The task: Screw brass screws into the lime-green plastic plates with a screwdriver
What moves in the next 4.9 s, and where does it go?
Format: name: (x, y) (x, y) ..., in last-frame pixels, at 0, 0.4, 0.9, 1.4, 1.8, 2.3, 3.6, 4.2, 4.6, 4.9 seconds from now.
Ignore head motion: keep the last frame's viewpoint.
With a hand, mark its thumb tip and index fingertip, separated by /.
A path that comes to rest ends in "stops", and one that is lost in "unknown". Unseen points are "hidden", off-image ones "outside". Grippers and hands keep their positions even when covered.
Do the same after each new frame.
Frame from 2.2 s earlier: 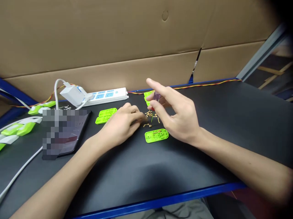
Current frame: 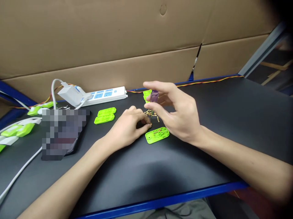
right hand: (150, 106)/(143, 85) (152, 101)/(143, 79) (154, 101)/(137, 81) (146, 104)/(140, 86) (145, 106)/(139, 89) (149, 103)/(140, 86) (150, 104)/(139, 91) (145, 104)/(142, 94) (145, 105)/(144, 93) (152, 101)/(141, 82)

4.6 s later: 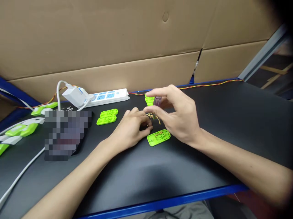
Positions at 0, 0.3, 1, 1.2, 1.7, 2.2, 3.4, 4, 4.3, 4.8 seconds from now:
purple-handled screwdriver: (156, 104) (152, 103) (153, 103) (153, 103) (166, 98) (173, 94) (174, 94) (176, 91) (175, 92) (172, 91)
lime-green plastic plate: (159, 137) (159, 137) (159, 137) (159, 137) (159, 137) (162, 136) (158, 134) (136, 100) (137, 98) (138, 97)
left hand: (151, 127)/(150, 129) (152, 127)/(149, 128) (153, 129)/(151, 128) (152, 128)/(148, 130) (150, 125)/(147, 126) (167, 138)/(162, 138) (159, 138)/(160, 133) (138, 102)/(137, 97) (139, 100)/(138, 97) (122, 95)/(115, 98)
right hand: (147, 107)/(147, 95) (154, 104)/(145, 85) (154, 104)/(145, 90) (153, 105)/(144, 92) (164, 95)/(162, 81) (172, 90)/(171, 78) (173, 89)/(170, 79) (175, 88)/(172, 80) (174, 89)/(171, 81) (171, 90)/(169, 82)

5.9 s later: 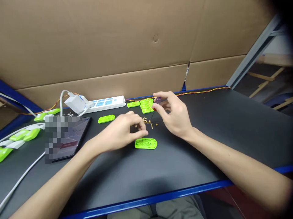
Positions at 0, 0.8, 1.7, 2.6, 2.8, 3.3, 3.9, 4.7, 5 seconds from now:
left hand: (147, 132)/(143, 133) (137, 127)/(138, 125) (141, 130)/(140, 130) (147, 130)/(146, 129) (147, 130)/(146, 129) (145, 130)/(146, 128) (147, 131)/(150, 130) stops

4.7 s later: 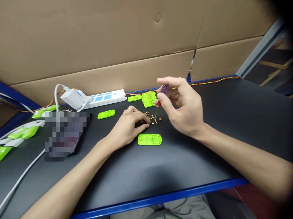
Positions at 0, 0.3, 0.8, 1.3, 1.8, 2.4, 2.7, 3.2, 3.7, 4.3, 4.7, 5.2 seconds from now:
purple-handled screwdriver: (161, 98) (161, 99) (161, 99) (160, 99) (159, 100) (156, 102) (153, 102) (151, 102) (150, 102) stops
left hand: (149, 125)/(150, 123) (150, 126)/(152, 123) (151, 124)/(153, 122) (151, 125)/(151, 125) (151, 126)/(151, 126) (151, 126)/(151, 127) (151, 126)/(151, 126) (151, 126)/(150, 126) (151, 126)/(150, 126) (151, 126)/(151, 125) (144, 120)/(148, 119) (143, 119)/(149, 123)
right hand: (160, 98)/(157, 82) (160, 98)/(157, 84) (160, 97)/(159, 84) (160, 98)/(159, 85) (158, 99)/(158, 87) (157, 102)/(152, 88) (156, 103)/(148, 86) (152, 100)/(142, 86) (151, 102)/(142, 83) (153, 104)/(140, 83) (151, 107)/(141, 91) (150, 109)/(142, 93)

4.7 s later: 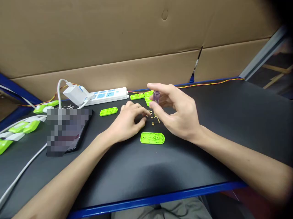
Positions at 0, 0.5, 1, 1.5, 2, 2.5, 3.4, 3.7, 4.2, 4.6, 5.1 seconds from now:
left hand: (146, 119)/(150, 118) (145, 118)/(151, 121) (149, 117)/(154, 118) (149, 117)/(150, 118) (143, 125)/(143, 127) (150, 128)/(148, 131) (144, 124)/(142, 126) (147, 124)/(145, 127) (151, 124)/(149, 125) stops

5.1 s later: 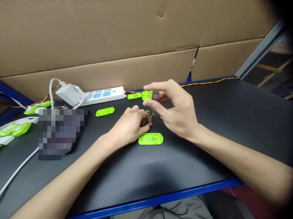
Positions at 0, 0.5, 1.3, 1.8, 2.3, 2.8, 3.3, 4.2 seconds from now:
purple-handled screwdriver: (154, 100) (152, 100) (153, 100) (152, 100) (153, 99) (151, 101) (154, 100) (165, 96)
left hand: (150, 123)/(149, 126) (150, 124)/(148, 126) (151, 124)/(147, 126) (151, 124)/(148, 126) (151, 123)/(148, 126) (150, 123)/(148, 126) (151, 123)/(149, 126) (156, 136)/(156, 138)
right hand: (149, 101)/(144, 87) (153, 97)/(141, 85) (156, 98)/(143, 80) (152, 99)/(141, 79) (150, 101)/(142, 82) (152, 101)/(141, 81) (152, 100)/(143, 84) (164, 95)/(155, 79)

